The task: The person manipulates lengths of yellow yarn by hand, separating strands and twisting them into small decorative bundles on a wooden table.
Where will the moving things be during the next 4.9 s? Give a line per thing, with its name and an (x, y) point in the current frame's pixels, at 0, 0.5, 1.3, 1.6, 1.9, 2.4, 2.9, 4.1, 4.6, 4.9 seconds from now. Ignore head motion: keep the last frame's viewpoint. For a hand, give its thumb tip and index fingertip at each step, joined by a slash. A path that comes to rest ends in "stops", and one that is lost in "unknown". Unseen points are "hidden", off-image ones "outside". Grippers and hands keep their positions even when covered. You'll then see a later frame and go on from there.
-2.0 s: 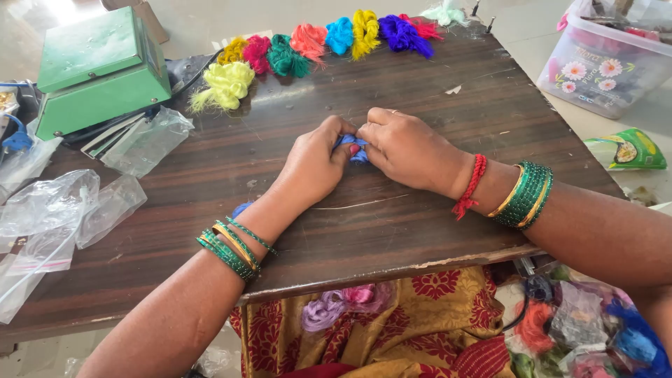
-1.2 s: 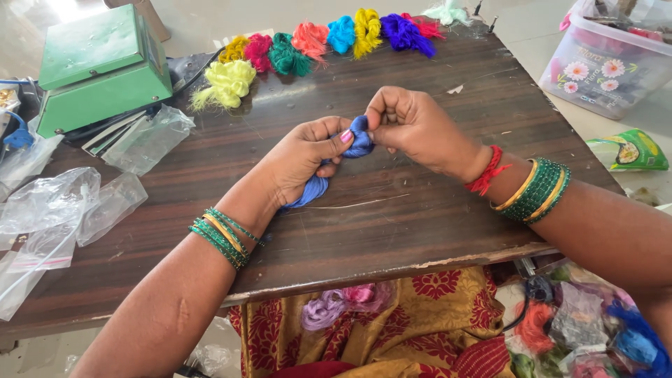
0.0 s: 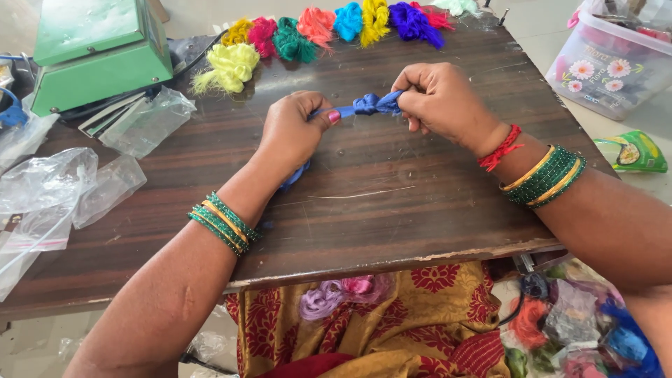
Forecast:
periwinkle blue yarn skein: (362, 105) (364, 119) (422, 118) (446, 96) (399, 98) (397, 81) (309, 102) (344, 125) stops
left hand: (336, 116)/(325, 115) (364, 122)/(359, 123) (400, 192)/(402, 99) (382, 176)/(398, 167) (338, 107)/(325, 137) (344, 131)/(352, 133) (285, 59)/(307, 38) (366, 137)/(371, 155) (363, 117)/(363, 135) (361, 110)/(364, 120)
right hand: (401, 96)/(394, 100) (370, 134)/(369, 111) (477, 80)/(463, 51) (510, 28)/(496, 11) (468, 68)/(447, 63) (486, 24)/(469, 23) (377, 136)/(376, 127) (380, 143)/(333, 104) (368, 126)/(346, 106) (374, 120)/(359, 112)

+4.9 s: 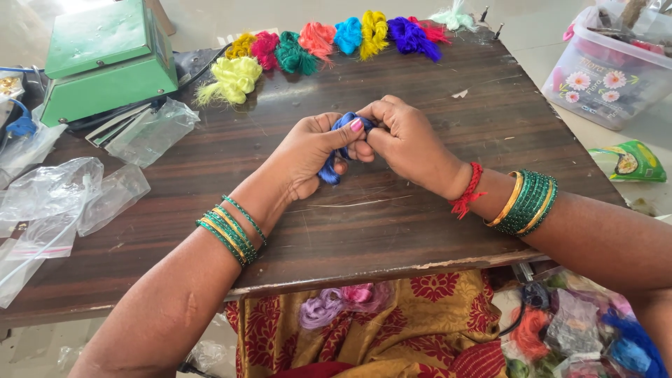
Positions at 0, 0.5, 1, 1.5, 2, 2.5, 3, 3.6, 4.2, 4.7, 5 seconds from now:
periwinkle blue yarn skein: (344, 134) (350, 142) (359, 139) (361, 140) (376, 120) (361, 139) (361, 141) (359, 145) (347, 122) (339, 130) (311, 118)
left hand: (359, 122)/(362, 132) (352, 131)/(351, 127) (350, 121)/(356, 129) (359, 128)/(357, 123) (348, 137)/(345, 129) (373, 147)/(364, 121) (360, 151)/(360, 145) (365, 155)/(361, 142) (352, 120)/(371, 142) (312, 91)/(350, 103) (323, 96)/(314, 93)
right hand: (372, 132)/(358, 124) (368, 139)/(365, 133) (367, 148)/(361, 135) (370, 131)/(368, 117) (392, 107)/(388, 102) (368, 147)/(368, 129) (373, 139)/(362, 132) (370, 141)/(368, 136) (379, 108)/(364, 89) (350, 149)/(340, 131) (358, 159)/(334, 144)

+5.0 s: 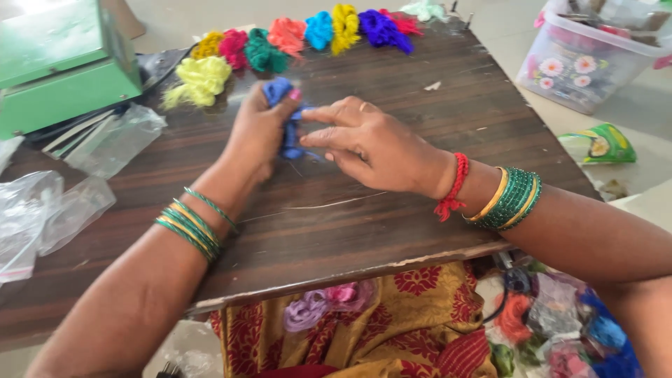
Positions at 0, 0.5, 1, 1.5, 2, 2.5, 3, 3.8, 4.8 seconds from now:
periwinkle blue yarn skein: (286, 116) (256, 84) (246, 75) stops
bright blue yarn bundle: hidden hidden (594, 238) (594, 238) (594, 238) hidden hidden (347, 106) (369, 135)
small clear plastic pouch: hidden hidden hidden hidden hidden hidden hidden (350, 131) (353, 60)
left hand: (296, 93)/(288, 90) (250, 65)/(228, 40) (317, 120)/(313, 73) (413, 272)/(450, 200) (397, 252)/(429, 193) (395, 257)/(426, 197) (391, 237)/(419, 188) (339, 97)/(335, 81) (335, 95)/(322, 57)
right hand: (333, 156)/(307, 142) (504, 223)/(480, 205) unknown

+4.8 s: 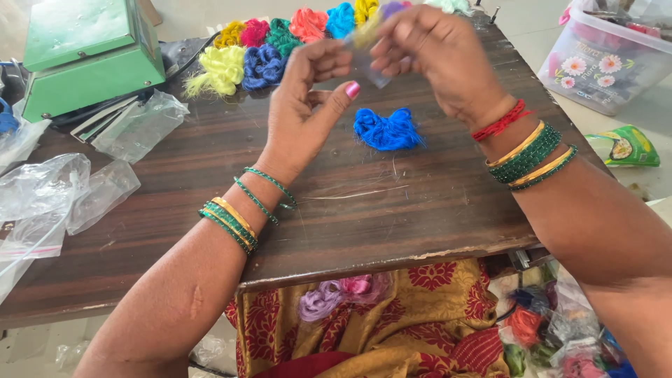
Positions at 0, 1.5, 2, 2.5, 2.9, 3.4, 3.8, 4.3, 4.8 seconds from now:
bright blue yarn bundle: (386, 129) (150, 194) (154, 198) (155, 199) (153, 199) (154, 196) (159, 194) (158, 194) (150, 206)
tangled dark blue yarn bunch: hidden hidden hidden (608, 173) (521, 169) hidden hidden hidden hidden
left hand: (354, 88)/(342, 49) (137, 213)/(117, 209) (158, 210)/(120, 181) (150, 207)/(119, 181) (155, 209)/(117, 181) (152, 205)/(118, 174) (154, 205)/(121, 178) (157, 203)/(120, 175) (180, 161)/(154, 126)

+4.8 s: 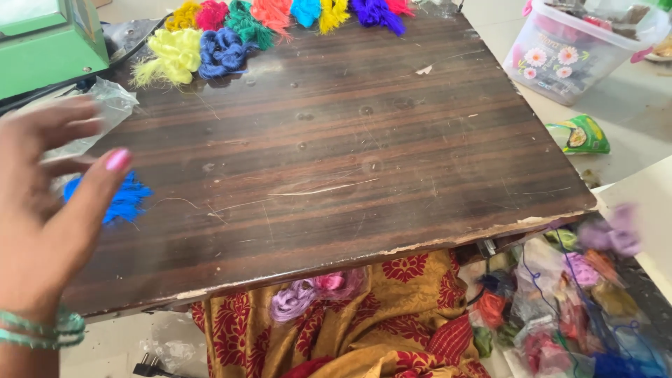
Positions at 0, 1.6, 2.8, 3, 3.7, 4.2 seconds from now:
bright yellow yarn skein: hidden (300, 92) (291, 80) (292, 81) (288, 87) (306, 96)
clear plastic zip bag: hidden (312, 92) (312, 70) (310, 72) (305, 81) (314, 89)
left hand: (126, 152)/(93, 112) (292, 83)/(269, 88) (281, 69)/(277, 61) (284, 71)/(280, 60) (277, 73)/(270, 80) (293, 79)/(300, 88)

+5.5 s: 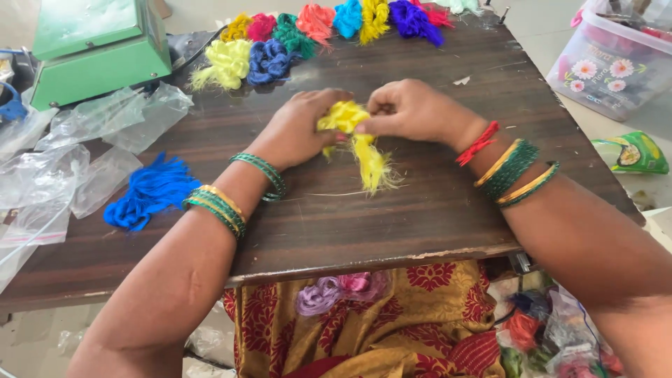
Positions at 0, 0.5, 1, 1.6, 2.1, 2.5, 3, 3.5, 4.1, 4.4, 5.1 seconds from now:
bright yellow yarn skein: (355, 134) (351, 106) (363, 118) (352, 137) (348, 114) (315, 95) (341, 119) (351, 121) (353, 124) (352, 125) (347, 128)
left hand: (343, 138)/(348, 96) (309, 100)/(307, 94) (344, 125)/(354, 106) (351, 116)/(344, 113) (337, 102)/(332, 103) (293, 68)/(288, 75) (326, 95)/(321, 88) (329, 103)/(332, 96) (329, 112)/(336, 104) (325, 108)/(333, 99) (332, 113)/(334, 102)
right hand: (363, 123)/(368, 119) (374, 102)/(368, 94) (367, 91)/(364, 89) (364, 104)/(358, 108) (370, 88)/(364, 90) (362, 121)/(369, 126) (373, 87)/(364, 77) (366, 95)/(354, 80) (367, 100)/(360, 94) (362, 91)/(351, 82) (360, 103)/(359, 94)

